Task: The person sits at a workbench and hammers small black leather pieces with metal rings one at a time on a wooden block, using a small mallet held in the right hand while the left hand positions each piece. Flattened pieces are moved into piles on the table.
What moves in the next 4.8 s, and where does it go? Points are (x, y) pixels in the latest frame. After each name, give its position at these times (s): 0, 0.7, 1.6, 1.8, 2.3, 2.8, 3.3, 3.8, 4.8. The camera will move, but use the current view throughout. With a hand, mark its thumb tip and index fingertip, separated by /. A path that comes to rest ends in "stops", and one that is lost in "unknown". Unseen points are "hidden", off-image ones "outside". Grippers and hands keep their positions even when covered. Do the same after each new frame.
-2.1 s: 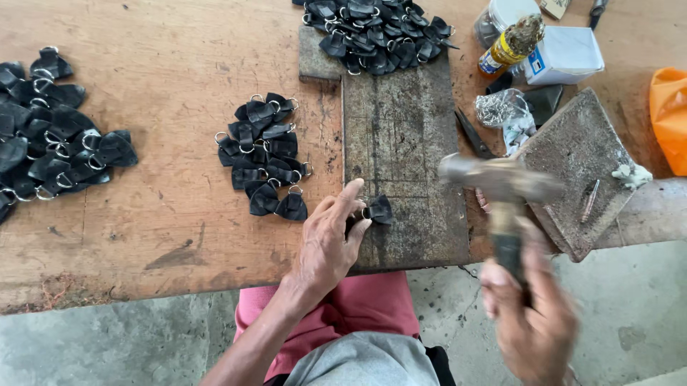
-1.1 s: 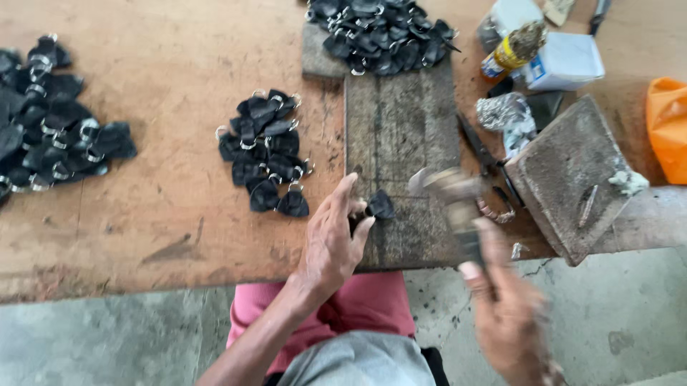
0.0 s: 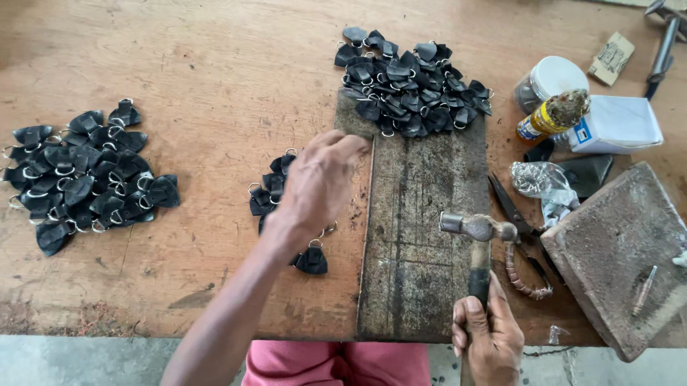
ball-peen hammer: (480, 257) (481, 255) (556, 308) (460, 283) (473, 299) (430, 288) (467, 266) (465, 264) (476, 260)
black leather piece with ring: (359, 195) (319, 115) (319, 115) (319, 115) (319, 115) (319, 115) (319, 115) (325, 104) (324, 94)
black leather piece with ring: hidden (348, 178) (399, 270) (398, 271) (398, 269) (398, 270) (402, 200) (390, 146) (390, 146)
left hand: (342, 163)/(363, 147) (335, 168)/(333, 171) (385, 281)/(385, 252) (385, 281)/(380, 243) (385, 281)/(377, 241) (385, 279)/(376, 238) (376, 210)/(392, 199) (330, 121)/(334, 100) (353, 222)/(348, 210)
right hand: (470, 302)/(486, 266) (473, 298)/(484, 262) (531, 364)/(559, 311) (453, 329)/(467, 282) (466, 355)/(499, 309) (455, 339)/(478, 290) (464, 315)/(478, 277) (462, 311)/(474, 278) (471, 305)/(479, 269)

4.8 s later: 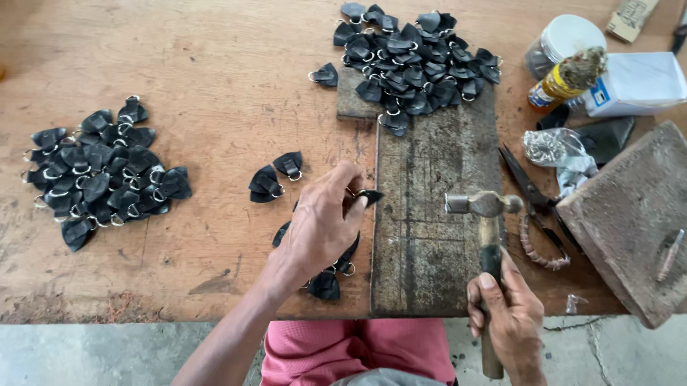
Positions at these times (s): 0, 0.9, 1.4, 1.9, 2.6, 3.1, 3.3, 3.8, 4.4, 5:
ball-peen hammer: (488, 234) (659, 289) outside (646, 307) (492, 223) (491, 221) (491, 220) (561, 240) (639, 280) outside
black leather piece with ring: (368, 197) (404, 248) (406, 245) (406, 246) (366, 92) stops
black leather piece with ring: hidden hidden hidden hidden hidden (386, 204) (402, 237) (411, 243) stops
left hand: (360, 201)/(354, 190) (392, 258)/(384, 228) (397, 258)/(381, 230) (396, 258)/(381, 230) (350, 159)/(364, 138) (370, 191)/(369, 196) (392, 225)/(388, 218) (399, 256)/(394, 224) (400, 258)/(383, 214) (399, 256)/(383, 212)
right hand: (485, 279)/(493, 243) (576, 331)/(598, 296) (596, 381)/(631, 344) (554, 347)/(607, 301) (481, 266)/(492, 235) (481, 265)/(489, 232) (481, 264)/(487, 232) (543, 295)/(551, 256) (587, 340)/(626, 308) (585, 353)/(612, 327)

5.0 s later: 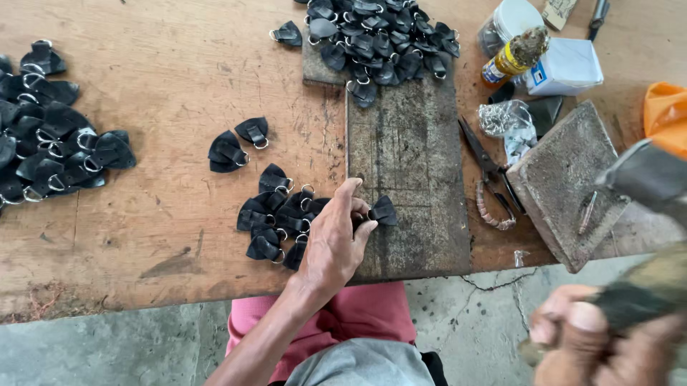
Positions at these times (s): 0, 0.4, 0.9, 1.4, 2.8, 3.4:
ball-peen hammer: (657, 268) (469, 204) (460, 187) (459, 187) (462, 185) (421, 225)
black leather piece with ring: (381, 211) (384, 227) (353, 63) stops
black leather piece with ring: (253, 132) (253, 132) (279, 126) (304, 121) (382, 203) (385, 217)
left hand: (373, 222)/(357, 179) (373, 230)/(379, 200) (279, 132)/(267, 102) (301, 134)/(306, 107) (368, 214)/(375, 179) (371, 224)/(360, 174)
right hand: (543, 290)/(561, 267) (461, 251)/(482, 210) (452, 227)/(461, 197) (453, 226)/(460, 193) (452, 226)/(461, 192) (446, 265)/(458, 226)

